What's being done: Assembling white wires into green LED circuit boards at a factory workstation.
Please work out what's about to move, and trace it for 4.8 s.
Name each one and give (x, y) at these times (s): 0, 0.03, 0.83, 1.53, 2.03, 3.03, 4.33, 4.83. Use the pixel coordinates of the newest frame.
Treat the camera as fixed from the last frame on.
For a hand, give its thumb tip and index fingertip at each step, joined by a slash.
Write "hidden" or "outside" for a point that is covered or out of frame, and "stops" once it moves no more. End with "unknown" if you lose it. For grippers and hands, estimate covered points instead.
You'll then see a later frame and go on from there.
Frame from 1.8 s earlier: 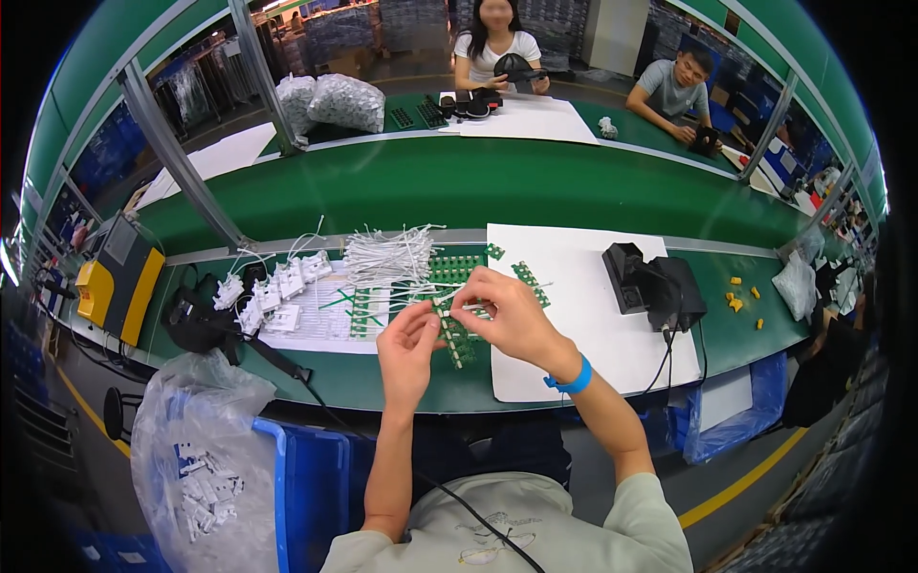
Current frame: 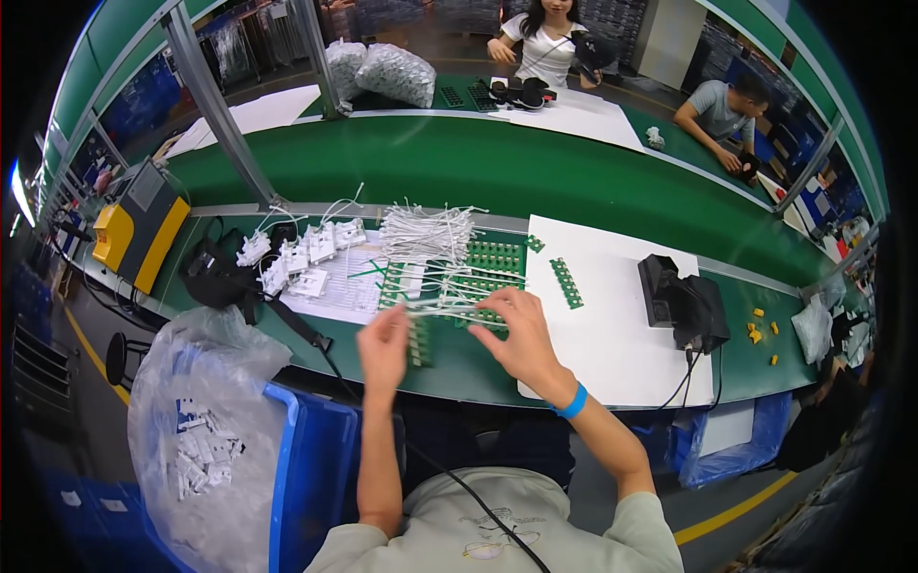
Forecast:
green circuit board strip: (417, 337) (401, 333) (396, 339) (384, 354) (412, 334) (475, 317) (488, 320) (485, 318)
white wire: (459, 312) (446, 310) (439, 310) (427, 327) (447, 300) (509, 277) stops
white wire: hidden hidden hidden (400, 227) (471, 181) (514, 309) (527, 306) (527, 307)
left hand: (404, 318)/(404, 305) (387, 316)/(388, 302) (386, 315)/(392, 303) (378, 344)/(380, 327) (402, 327)/(394, 313) (470, 324)/(461, 292) (481, 329)/(479, 300) (480, 326)/(478, 296)
right hand: (479, 322)/(484, 308) (481, 322)/(486, 307) (481, 284)/(488, 262) (407, 239)/(407, 238) (482, 156)/(476, 153) (500, 311)/(506, 304) (502, 314)/(512, 312) (505, 311)/(506, 307)

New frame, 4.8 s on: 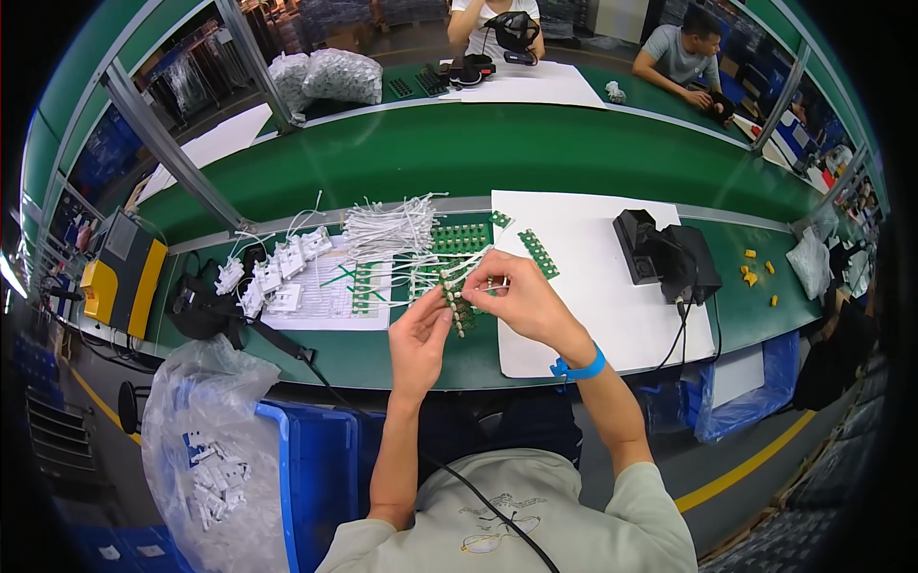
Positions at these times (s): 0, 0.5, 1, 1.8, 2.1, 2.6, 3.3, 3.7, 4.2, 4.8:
green circuit board strip: (453, 304) (451, 301) (454, 300) (420, 321) (378, 328) (363, 335) (372, 315) (392, 292) (398, 296) (409, 296)
white wire: (492, 286) (492, 287) (493, 278) (446, 293) (404, 298) (387, 300) (398, 279) (412, 253) (413, 260) (436, 251)
white wire: hidden hidden hidden hidden hidden (403, 206) (421, 167) (409, 263) (433, 289) (446, 277)
left hand: (449, 312)/(443, 282) (449, 312)/(443, 284) (449, 307)/(443, 276) (406, 319)/(407, 303) (370, 333)/(373, 321) (354, 344)/(358, 332) (364, 324)/(366, 312) (383, 301)/(383, 289) (394, 306)/(388, 292) (408, 307)/(404, 291)
right hand: (468, 294)/(470, 290) (468, 296)/(470, 292) (467, 285)/(481, 281) (419, 306)/(433, 298) (387, 264)/(398, 259) (414, 208)/(408, 209) (417, 185)/(406, 176) (419, 259)/(404, 253) (417, 294)/(419, 289) (423, 293)/(432, 289)

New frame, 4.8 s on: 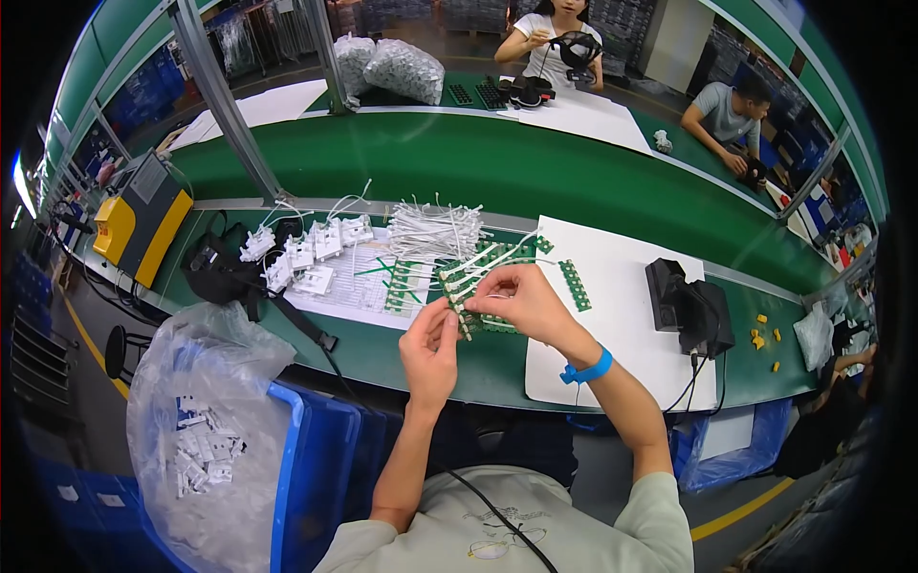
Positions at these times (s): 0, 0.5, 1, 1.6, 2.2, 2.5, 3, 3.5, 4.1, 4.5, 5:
green circuit board strip: (455, 304) (461, 304) (457, 316) (375, 350) (384, 329) (402, 299) (423, 290) (436, 292) (451, 298) stops
white wire: (496, 292) (502, 292) (491, 310) (418, 332) (423, 310) (438, 270) (459, 271) (464, 275) hidden hidden hidden
white wire: hidden hidden hidden (457, 214) (465, 164) (471, 247) (461, 298) (484, 299) (492, 293) stops
left hand: (452, 315)/(450, 298) (457, 315)/(454, 300) (445, 326)/(446, 312) (364, 358)/(364, 345) (377, 337)/(383, 325) (392, 310)/(396, 295) (423, 309)/(417, 285) (433, 310)/(428, 286) (445, 319)/(443, 294) (451, 320)/(448, 295) (446, 317)/(441, 292)
right hand: (471, 303)/(480, 301) (474, 305)/(488, 308) (465, 320)/(477, 320) (456, 214)/(463, 210) (465, 171)/(466, 168) (456, 242)/(458, 237) (464, 303)/(460, 296) (460, 306)/(465, 301) (469, 315)/(470, 313) (474, 316)/(474, 313) (465, 313)/(473, 311)

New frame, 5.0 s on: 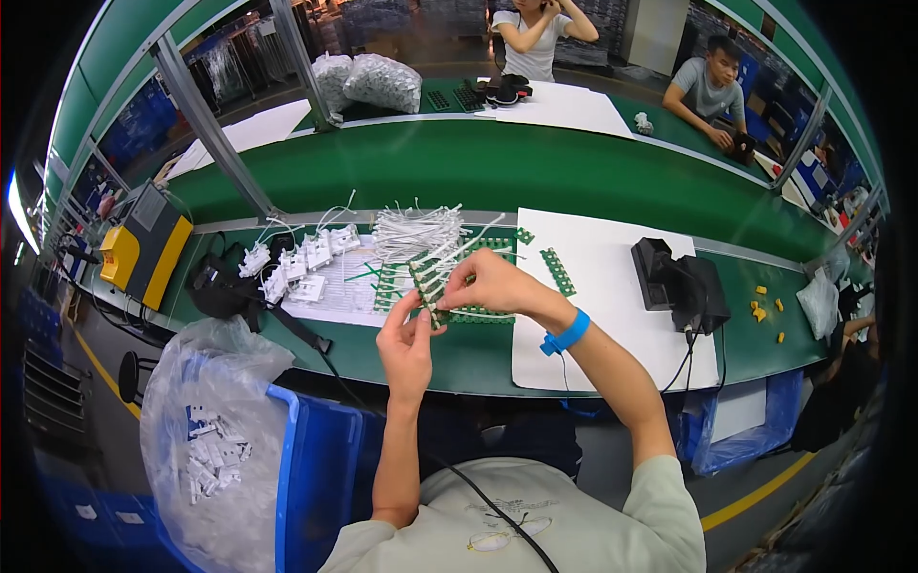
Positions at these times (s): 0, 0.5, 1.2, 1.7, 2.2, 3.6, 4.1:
green circuit board strip: (426, 294) (421, 292) (347, 341) (357, 323) (388, 293) (439, 264) (442, 250)
white wire: (465, 282) (457, 286) (374, 316) (389, 299) (426, 268) (484, 246) (489, 232)
white wire: hidden hidden (427, 208) (425, 170) (463, 144) (486, 280) (490, 264)
left hand: (424, 309)/(419, 287) (420, 310)/(415, 290) (346, 355)/(339, 341) (356, 340)/(352, 324) (384, 309)/(379, 291) (441, 296)/(428, 266) (447, 287)/(434, 257)
right hand: (442, 305)/(451, 303) (435, 302)/(454, 297) (427, 206)/(435, 202) (432, 180)/(433, 178) (469, 145)/(471, 143) (467, 293)/(470, 287) (463, 274)/(466, 272)

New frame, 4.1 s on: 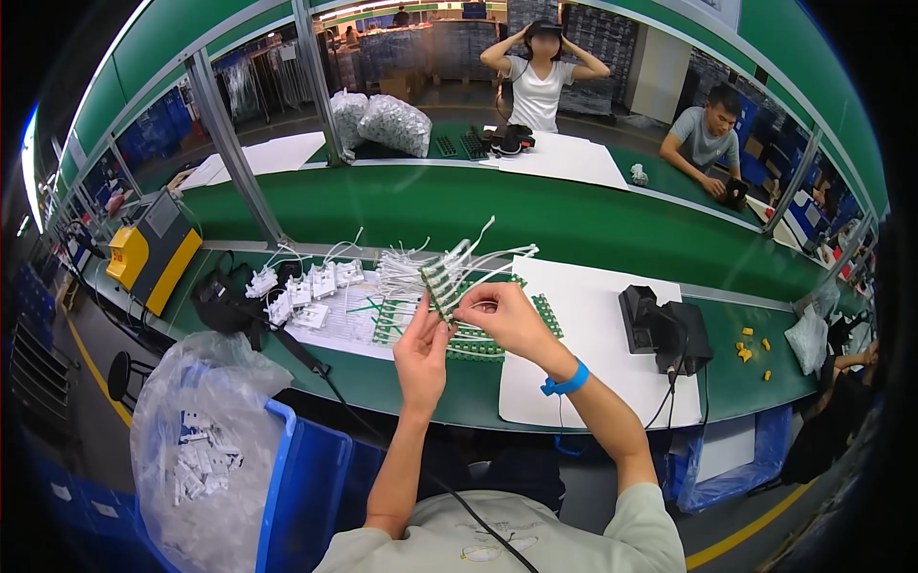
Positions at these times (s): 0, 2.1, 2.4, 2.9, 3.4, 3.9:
green circuit board strip: (440, 291) (437, 299) (439, 301) (439, 302) (427, 311) (311, 350)
white wire: (483, 276) (480, 290) (482, 292) (483, 293) (392, 307) (327, 318)
white wire: (483, 305) (486, 308) (486, 312) (483, 314) (459, 321) (338, 325)
left hand: (443, 324)/(433, 296) (440, 330)/(439, 308) (441, 333)/(441, 311) (442, 335)/(442, 315) (423, 341)/(422, 326) (329, 364)/(320, 356)
right hand: (458, 313)/(461, 312) (460, 319)/(469, 323) (460, 323)/(469, 328) (457, 327)/(471, 328) (434, 333)/(449, 334) (397, 275)/(398, 272)

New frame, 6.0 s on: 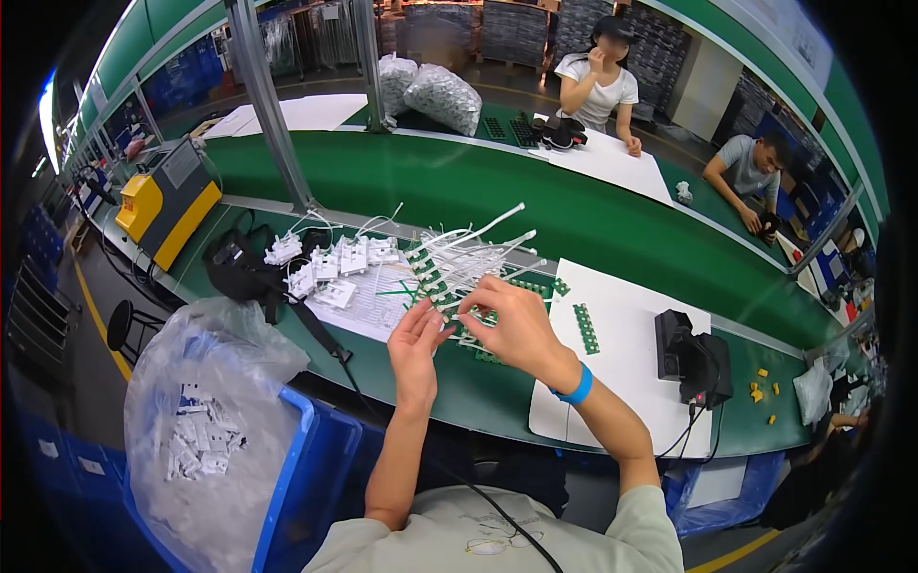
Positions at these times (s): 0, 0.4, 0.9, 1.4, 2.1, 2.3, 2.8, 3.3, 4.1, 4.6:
green circuit board strip: (432, 281) (434, 284) (441, 283) (466, 310) (421, 363) (403, 344) (406, 331) (425, 309) stops
green circuit board strip: (587, 328) (587, 328) (587, 328) (587, 328) (587, 328) (587, 328) (587, 328) (587, 328) (582, 324) (478, 389)
white wire: hidden hidden hidden hidden (463, 375) (443, 352) (449, 343) hidden hidden hidden
white wire: (480, 284) (484, 284) (490, 283) (516, 308) (462, 388) (445, 367) (449, 360) hidden hidden hidden
white wire: (475, 315) (478, 318) (488, 310) (503, 342) (469, 403) (449, 389) (451, 379) (477, 344) hidden hidden
left hand: (433, 314)/(429, 298) (439, 316)/(434, 301) (445, 318)/(439, 302) (462, 345)/(457, 330) (406, 383)/(410, 369) (394, 370)/(398, 353) (396, 357)/(401, 341) (430, 324)/(430, 311) (441, 337)/(431, 319) (436, 336)/(478, 362)
right hand: (466, 316)/(469, 310) (467, 319)/(471, 315) (469, 317)/(477, 310) (483, 346)/(492, 340) (496, 412)/(500, 407) (484, 412)/(484, 402) (473, 401)/(469, 393) (485, 395)/(479, 387) (577, 332)/(595, 326) (499, 393)/(496, 371)

